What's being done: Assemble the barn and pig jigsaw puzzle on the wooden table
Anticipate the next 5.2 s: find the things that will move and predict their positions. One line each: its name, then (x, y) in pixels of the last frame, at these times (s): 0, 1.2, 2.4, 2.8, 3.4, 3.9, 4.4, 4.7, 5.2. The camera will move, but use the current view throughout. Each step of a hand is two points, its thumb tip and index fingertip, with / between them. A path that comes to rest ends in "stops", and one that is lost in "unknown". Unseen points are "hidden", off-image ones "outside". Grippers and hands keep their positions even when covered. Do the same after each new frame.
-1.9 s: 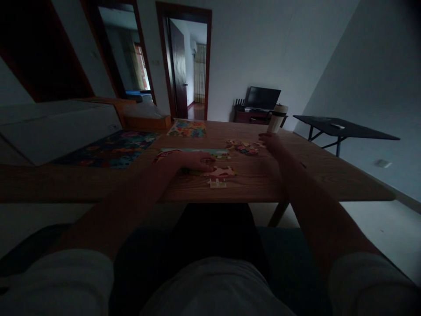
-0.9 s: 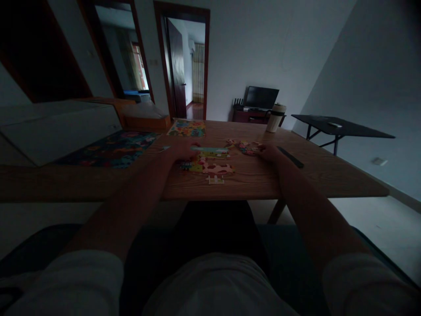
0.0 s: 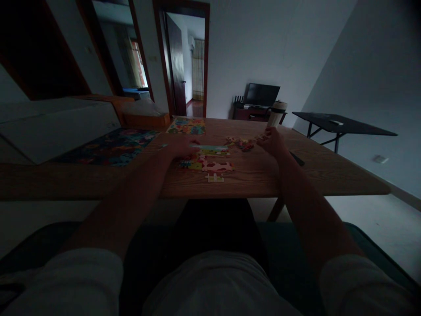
white fence puzzle piece: hidden (199, 176) (199, 176) (199, 176) (196, 178) (197, 178) (195, 178) (198, 178) (199, 185)

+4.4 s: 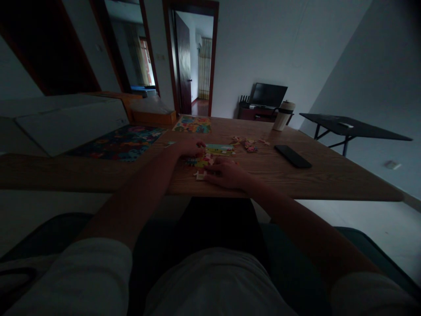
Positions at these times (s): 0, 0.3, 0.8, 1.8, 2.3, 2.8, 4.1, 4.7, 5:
white fence puzzle piece: (201, 176) (203, 176) (204, 183) (204, 176) (200, 176) (206, 175) (217, 153) (229, 173) (230, 176)
right hand: (204, 178)/(203, 170) (206, 181)/(205, 172) (208, 189)/(209, 177) (205, 185)/(213, 175) (207, 181)/(209, 178) (211, 173)/(216, 173) (224, 158)/(221, 154) (231, 163)/(226, 166) (237, 175)/(229, 170)

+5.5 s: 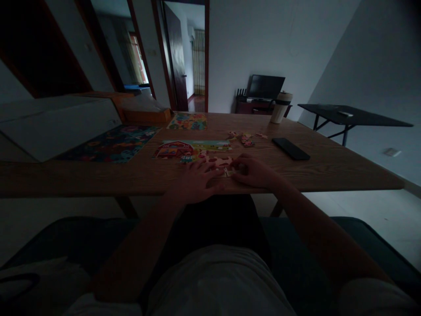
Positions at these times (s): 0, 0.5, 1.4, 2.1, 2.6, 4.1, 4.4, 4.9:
yellow-green and pink puzzle piece: hidden hidden hidden hidden (257, 140) (223, 148) (224, 151) (219, 151)
left hand: (223, 186)/(224, 172) (223, 184)/(223, 171) (224, 184)/(225, 170) (204, 142)/(205, 144) (190, 141)/(192, 127) unknown

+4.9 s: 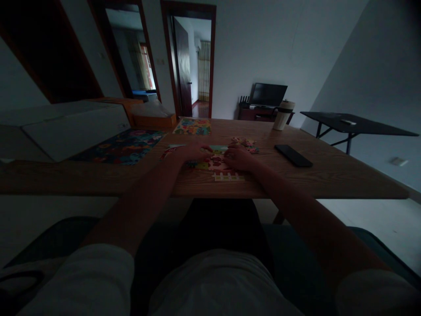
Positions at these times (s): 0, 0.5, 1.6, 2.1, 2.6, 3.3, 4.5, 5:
yellow-green and pink puzzle piece: (224, 156) (223, 156) (221, 156) (217, 159) (216, 160) (229, 157) (224, 146) (223, 152)
left hand: (212, 156)/(211, 153) (216, 159)/(214, 160) (218, 160)/(214, 160) (210, 166)/(213, 155) (211, 167)/(215, 159) (213, 166)/(218, 162) (220, 152)/(216, 152) (216, 157)/(216, 155)
right hand: (223, 158)/(223, 158) (224, 159)/(225, 160) (222, 158)/(223, 160) (219, 160)/(216, 160) (216, 169)/(212, 167) (228, 160)/(229, 164) (223, 148)/(223, 144) (221, 154)/(221, 150)

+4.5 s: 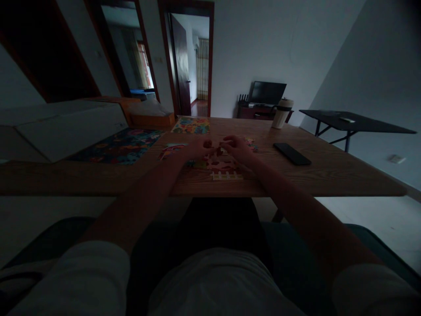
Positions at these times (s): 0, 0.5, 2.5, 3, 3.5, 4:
yellow-green and pink puzzle piece: (222, 145) (221, 151) (222, 156) (222, 156) (222, 156) hidden
small multicolored puzzle piece: hidden hidden (252, 143) (248, 140) (241, 145) (230, 152)
left hand: (218, 151)/(214, 152) (214, 156)/(214, 154) stops

